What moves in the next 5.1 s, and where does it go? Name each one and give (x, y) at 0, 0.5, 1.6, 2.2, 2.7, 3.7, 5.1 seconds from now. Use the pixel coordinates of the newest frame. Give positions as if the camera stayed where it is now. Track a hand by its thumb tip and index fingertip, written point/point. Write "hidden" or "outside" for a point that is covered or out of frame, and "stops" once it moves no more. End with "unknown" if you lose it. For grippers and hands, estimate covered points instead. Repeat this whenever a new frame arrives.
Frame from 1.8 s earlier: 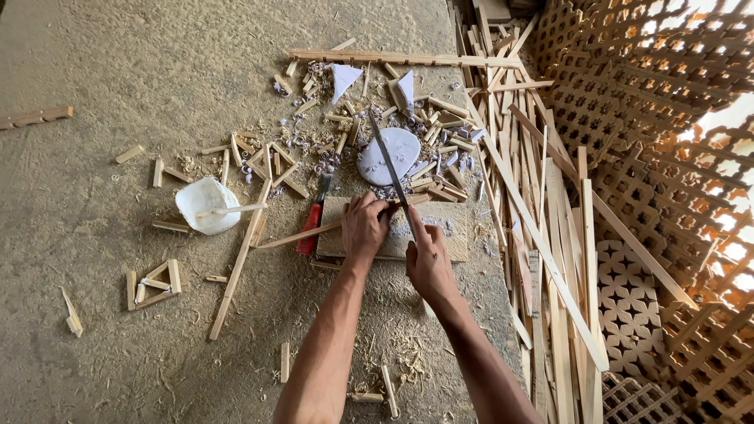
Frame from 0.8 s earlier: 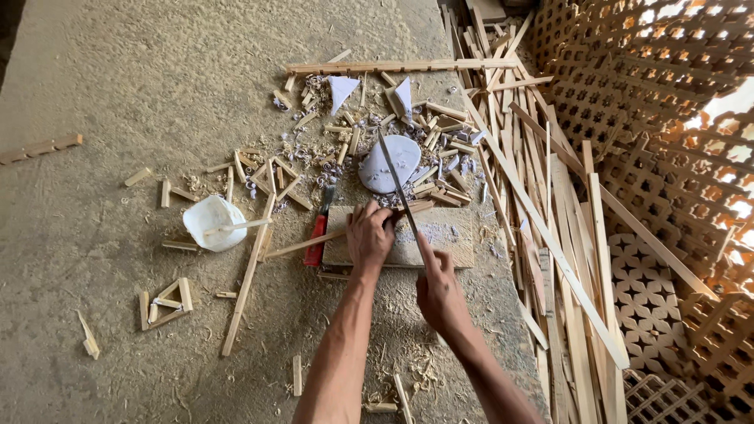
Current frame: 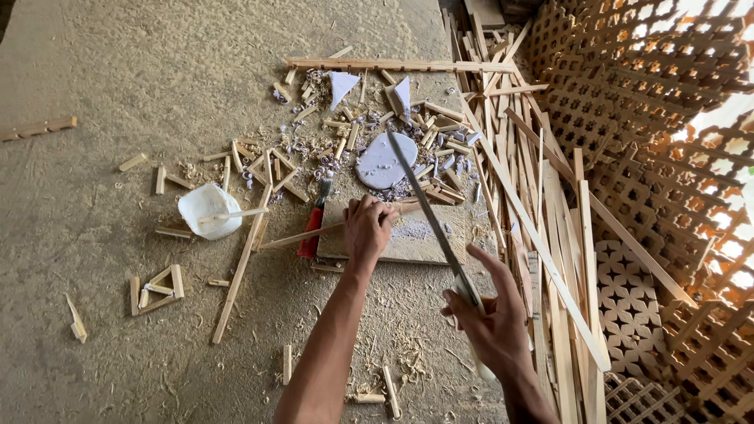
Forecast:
hand saw with pale handle: (442, 239) (427, 232) (401, 219) (395, 203) (400, 201) (399, 201) (404, 222)
right hand: (447, 298)/(470, 251) (441, 279)/(450, 251) (404, 262)/(404, 219) (403, 255)/(398, 213) (404, 248)/(405, 208) (403, 244)/(406, 203) (411, 272)/(405, 227)

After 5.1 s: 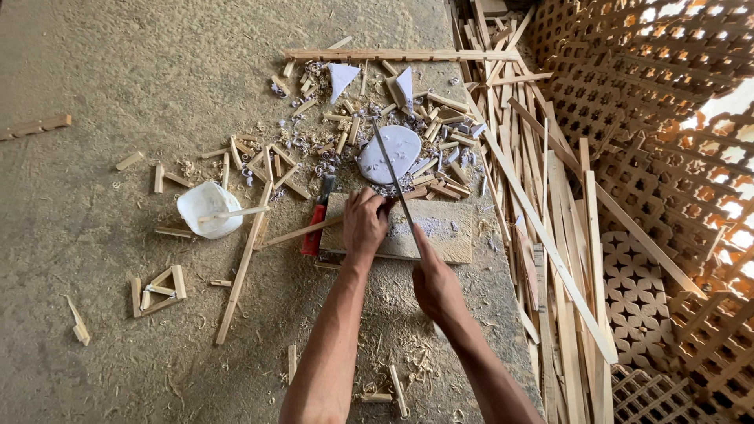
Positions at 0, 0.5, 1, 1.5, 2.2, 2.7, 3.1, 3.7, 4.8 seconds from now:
hand saw with pale handle: (409, 219) (414, 229) (404, 200) (422, 248) (416, 233) (404, 201) (417, 237) (440, 249) (419, 217)
right hand: (416, 271)/(410, 224) (424, 281)/(425, 241) (413, 242)/(409, 198) (433, 310)/(428, 263) (422, 281)/(425, 237) (411, 244)/(411, 202) (428, 291)/(429, 247) (450, 294)/(466, 249) (427, 263)/(430, 244)

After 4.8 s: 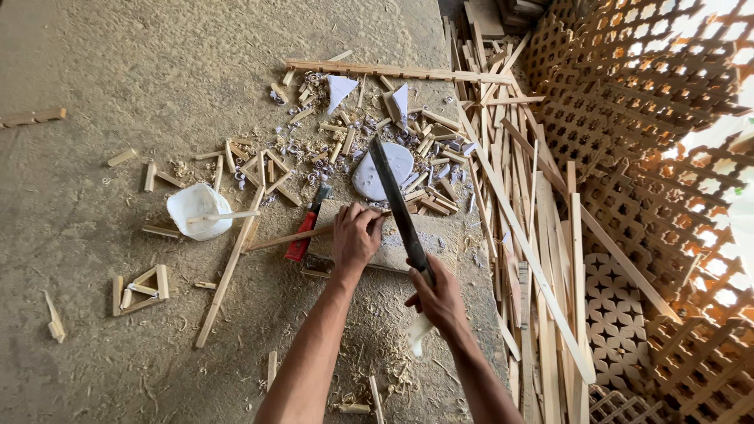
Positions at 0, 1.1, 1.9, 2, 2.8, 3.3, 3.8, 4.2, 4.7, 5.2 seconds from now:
hand saw with pale handle: (406, 228) (402, 239) (405, 253) (403, 244) (403, 250) (394, 213) (409, 262) (422, 281) (426, 284) (421, 248)
right hand: (412, 274)/(416, 255) (409, 285)/(409, 247) (415, 304)/(417, 267) (413, 289)/(413, 253) (413, 304)/(411, 263) (400, 251)/(400, 209) (417, 318)/(420, 280) (423, 335)/(451, 287) (435, 333)/(451, 287) (437, 324)/(447, 290)

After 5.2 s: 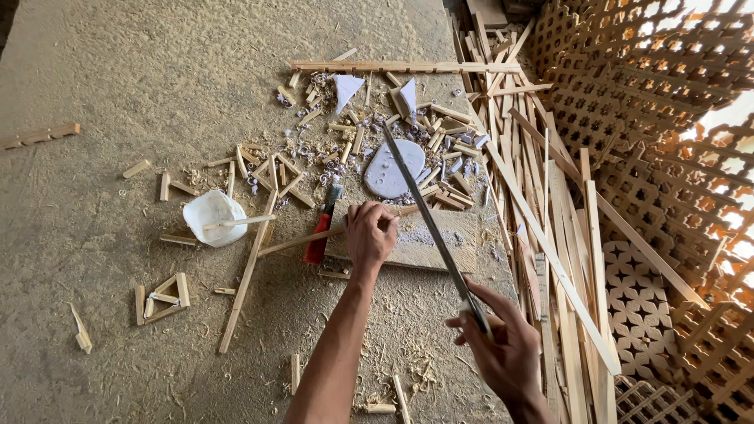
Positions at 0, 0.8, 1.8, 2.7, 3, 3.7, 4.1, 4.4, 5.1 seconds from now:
hand saw with pale handle: (441, 246) (412, 223) (408, 223) (412, 230) (415, 235) (416, 242) (405, 211) (414, 229) (406, 209)
right hand: (461, 322)/(470, 287) (425, 268)/(429, 242) (419, 269)/(414, 224) (424, 274)/(416, 231) (429, 279)/(421, 237) (430, 290)/(423, 247) (417, 250)/(411, 209) (424, 268)/(416, 223) (413, 241)/(412, 201)

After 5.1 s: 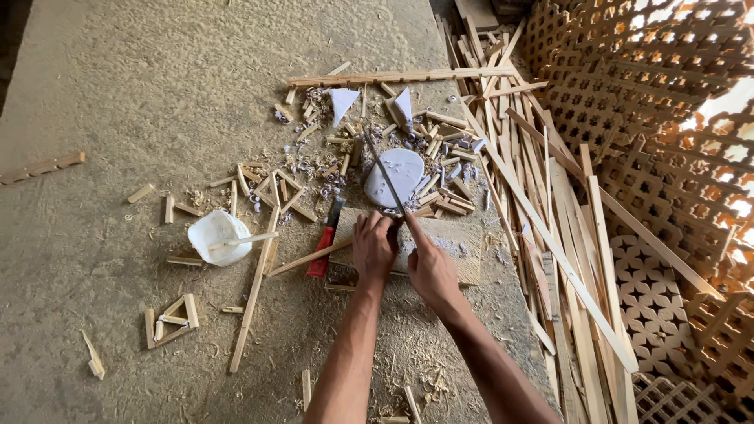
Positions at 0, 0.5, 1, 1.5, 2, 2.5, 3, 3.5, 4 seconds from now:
hand saw with pale handle: (406, 219) (424, 255) (410, 231) (437, 279) (428, 276) stops
short wooden piece: (451, 208) (451, 208) (451, 208) (451, 208) (451, 208) (447, 208) (481, 193) (457, 208) (444, 201)
right hand: (415, 252)/(412, 212) (442, 302)/(434, 263) (427, 282)/(418, 240) (447, 331)/(451, 294) (469, 240)/(463, 218) (448, 216)/(449, 202) (484, 188)/(488, 183) (456, 217)/(459, 207) (441, 202)/(439, 196)

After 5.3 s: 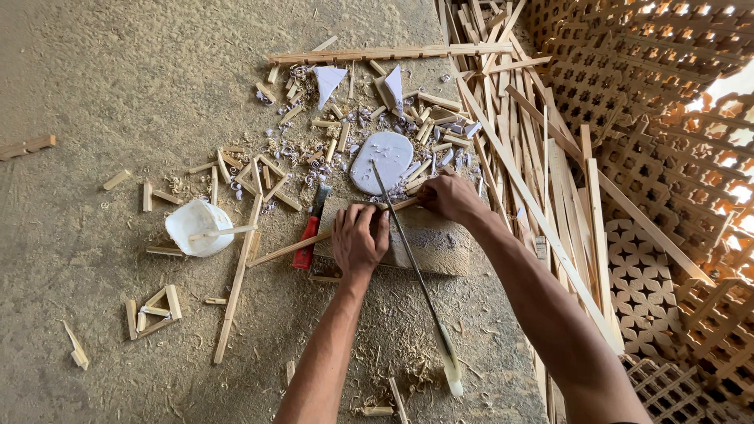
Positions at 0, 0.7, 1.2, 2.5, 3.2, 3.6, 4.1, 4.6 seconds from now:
short wooden piece: (426, 198) (435, 195) (434, 193) (490, 182) (472, 179) (434, 194) (431, 193) (519, 177)
right hand: (425, 203)/(425, 197) (457, 197)/(448, 186) (455, 193)/(445, 184) (482, 183)/(477, 176) (464, 180)/(461, 170) (448, 194)/(441, 188) (447, 193)/(438, 186) (521, 185)/(508, 178)

